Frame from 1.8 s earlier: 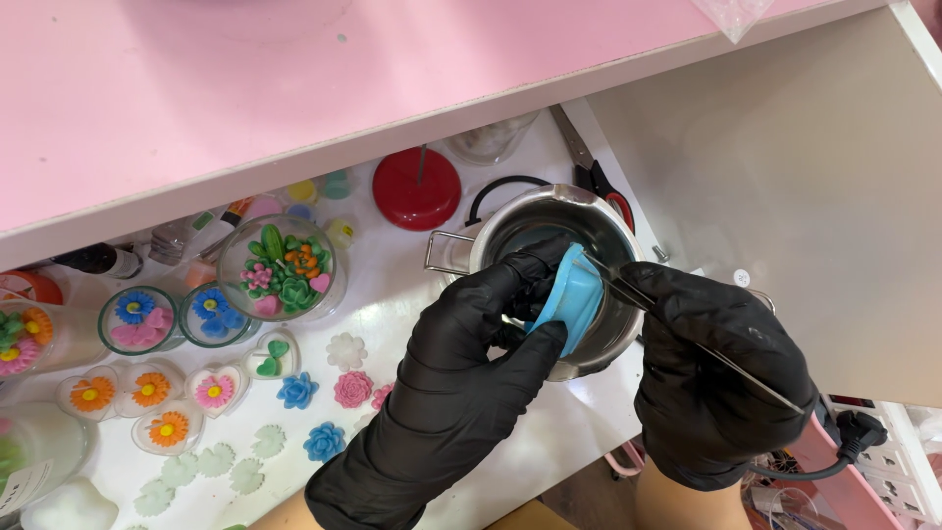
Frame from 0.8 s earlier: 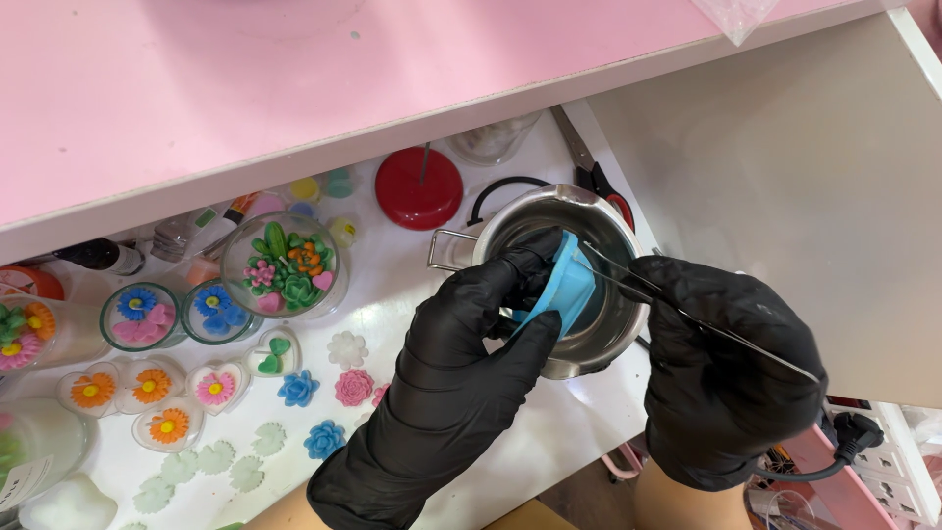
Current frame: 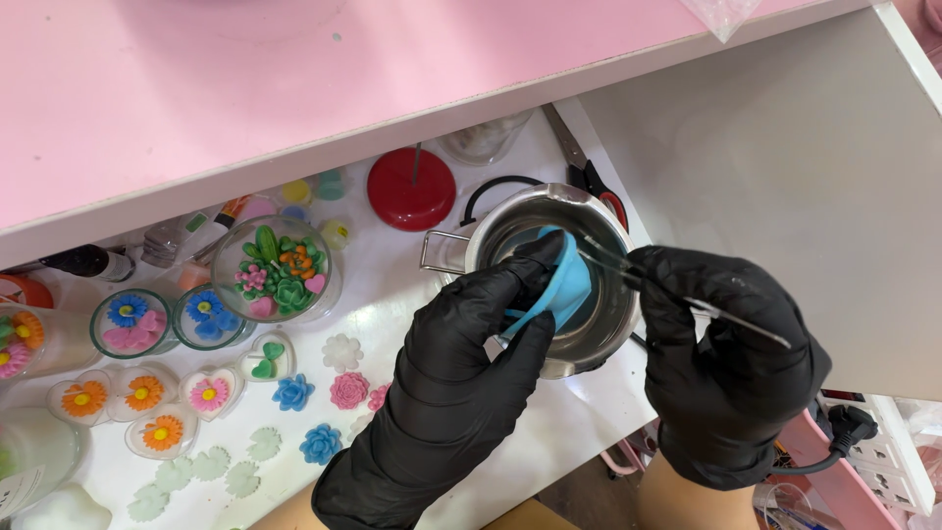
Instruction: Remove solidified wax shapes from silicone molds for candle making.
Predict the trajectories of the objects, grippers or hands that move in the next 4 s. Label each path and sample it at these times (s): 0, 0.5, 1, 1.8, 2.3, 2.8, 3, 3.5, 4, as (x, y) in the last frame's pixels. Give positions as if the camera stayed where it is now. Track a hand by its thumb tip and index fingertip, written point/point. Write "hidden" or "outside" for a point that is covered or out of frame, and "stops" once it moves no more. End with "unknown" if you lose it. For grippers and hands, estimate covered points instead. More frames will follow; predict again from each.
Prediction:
blue silicone mold: (559, 287) (523, 289) (528, 301) (529, 314) (553, 303) (561, 306) (562, 306) (539, 307) (531, 299)
metal tweezers: (684, 297) (623, 299) (695, 352) (720, 318) (722, 339) (727, 334) (719, 311) (754, 326) (740, 350)
left hand: (547, 326)/(549, 244) (535, 315)/(531, 285) (547, 320)/(538, 277) (535, 317)/(528, 299) (540, 326)/(539, 294) (549, 332)/(552, 299) (551, 335)/(552, 299) (506, 280)/(531, 256) (560, 308)/(527, 268)
right hand: (651, 284)/(707, 283) (599, 312)/(598, 282) (678, 347)/(716, 326) (720, 320)/(734, 286) (794, 372)/(709, 325) (710, 334)/(743, 326) (742, 325)/(749, 300) (752, 338)/(763, 329) (719, 341)/(773, 329)

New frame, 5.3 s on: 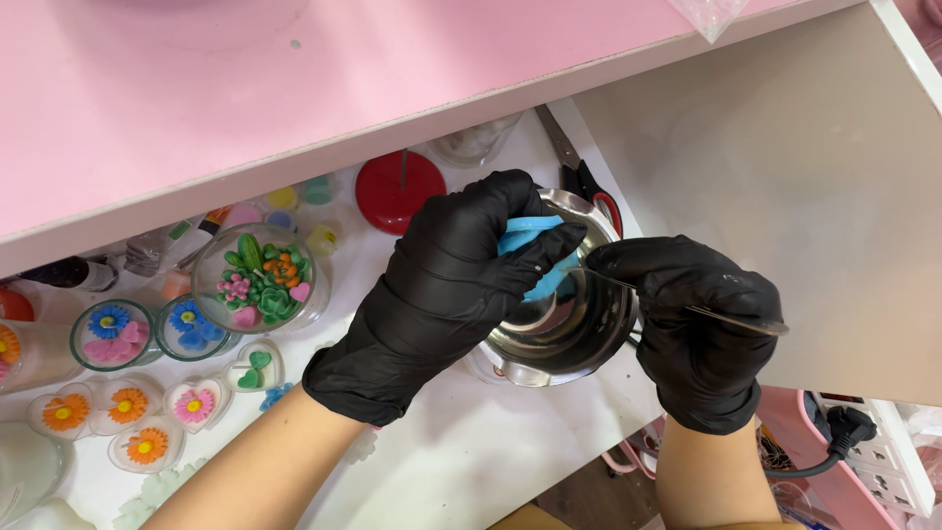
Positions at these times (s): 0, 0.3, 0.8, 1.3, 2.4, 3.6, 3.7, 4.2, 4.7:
blue silicone mold: (540, 256) (542, 262) (538, 259) (533, 262) (525, 256) (526, 268) (537, 279) (523, 275) (509, 279)
metal tweezers: (677, 303) (673, 304) (678, 303) (685, 309) (701, 314) (714, 302) (714, 305) (746, 339) (701, 316)
left hand: (576, 245)/(555, 231) (569, 253)/(552, 229) (564, 247)/(549, 220) (566, 239)/(550, 229) (549, 219)/(534, 216) (551, 235)/(544, 225) (552, 257)/(546, 239) (542, 245)/(542, 241) (540, 235)/(544, 227)
right hand: (656, 322)/(689, 291) (643, 298)/(635, 269) (656, 314)/(649, 280) (686, 318)/(676, 294) (697, 307)/(687, 296) (706, 290)/(730, 282) (688, 278)/(731, 292) (703, 338)/(758, 315) (784, 317)/(700, 280)

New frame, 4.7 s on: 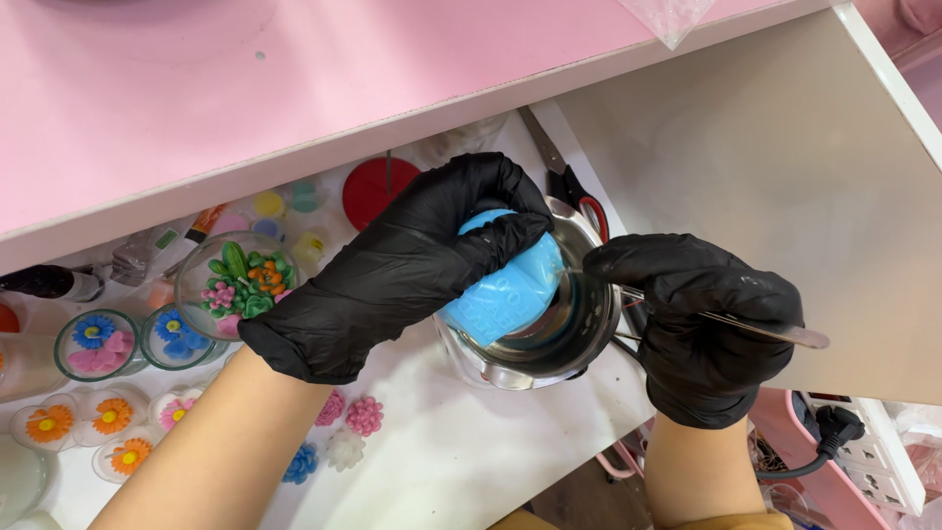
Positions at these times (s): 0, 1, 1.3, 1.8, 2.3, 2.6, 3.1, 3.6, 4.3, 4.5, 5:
blue silicone mold: (502, 278) (512, 267) (502, 278) (504, 281) (501, 281) (498, 280) (493, 276) (500, 283) (511, 287) (512, 295) (508, 301)
metal tweezers: (692, 312) (708, 304) (686, 310) (683, 308) (681, 316) (678, 318) (676, 307) (685, 318) (695, 276) (689, 274) (689, 282)
left hand: (532, 234)/(535, 226) (544, 239)/(560, 219) (540, 233)/(556, 220) (539, 246)/(556, 228) (532, 244)/(556, 224) (526, 243)/(550, 218) (502, 237)/(536, 198) (517, 226)/(536, 211) (517, 261)/(569, 187) (529, 262)/(575, 188) (527, 268)/(577, 199)
right hand: (772, 311)/(691, 276) (693, 289)/(726, 285) (711, 309)/(659, 314) (745, 308)/(669, 304) (756, 318)/(666, 308) (752, 319)/(650, 310) (754, 307)/(672, 291) (734, 316)/(680, 308) (658, 273)/(685, 266) (654, 251)/(694, 245) (660, 273)/(685, 272)

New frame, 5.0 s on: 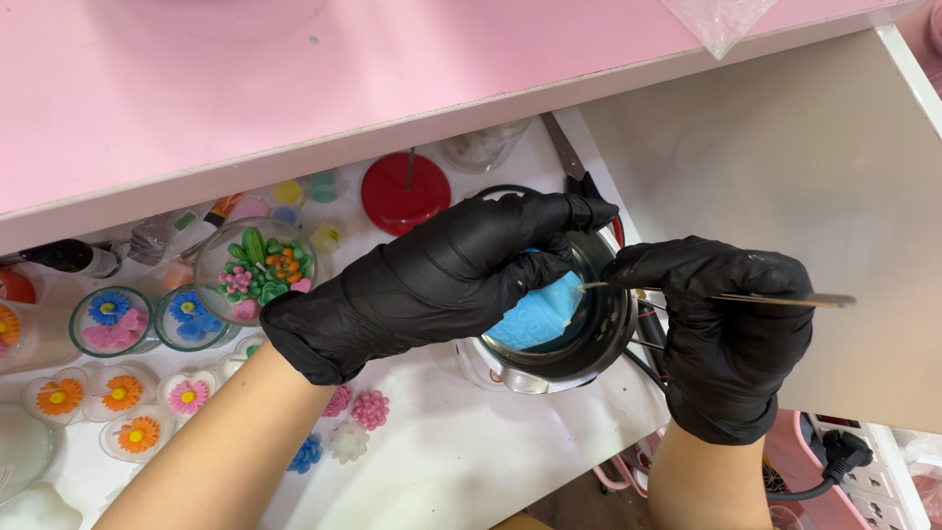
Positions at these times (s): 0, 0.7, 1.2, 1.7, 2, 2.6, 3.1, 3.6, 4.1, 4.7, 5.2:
blue silicone mold: (533, 303) (534, 279) (537, 266) (543, 280) (541, 284) (534, 288) (529, 284) (528, 288) (532, 279) stops
metal tweezers: (714, 296) (696, 300) (744, 294) (718, 309) (699, 300) (686, 300) (690, 294) (702, 297) (737, 304) (707, 300) (737, 298)
left hand: (553, 273)/(608, 206) (547, 253)/(593, 194) (571, 239)/(580, 200) (562, 252)/(577, 198) (561, 266)/(587, 205) (552, 267)/(583, 205) (551, 264)/(577, 208) (553, 246)/(568, 190) (540, 240)/(561, 173) (538, 240)/(564, 172) (535, 238)/(555, 160)
right hand: (685, 285)/(709, 285) (665, 303)/(693, 284) (721, 288)/(743, 279) (734, 293)/(679, 308) (673, 307)/(665, 304) (676, 313)/(667, 297) (650, 299)/(666, 276) (690, 302)/(686, 287) (691, 293)/(719, 266) (676, 310)/(704, 275) (711, 280)/(724, 271)

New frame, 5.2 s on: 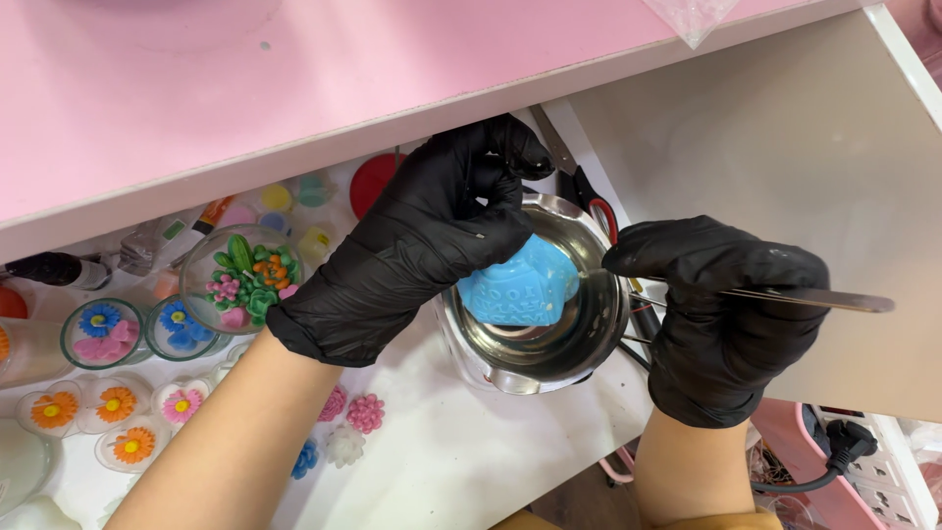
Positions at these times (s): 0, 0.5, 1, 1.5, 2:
metal tweezers: (727, 290) (700, 293) (713, 287) (715, 285) (708, 282)
left hand: (518, 236)/(536, 156) (520, 232)/(538, 153) (513, 235)/(539, 161) (515, 238)/(539, 151) (513, 239)/(522, 186)
right hand: (699, 273)/(713, 262) (701, 279)/(699, 261) (682, 269)/(706, 250) (679, 257)/(710, 256) (663, 305)/(697, 287)

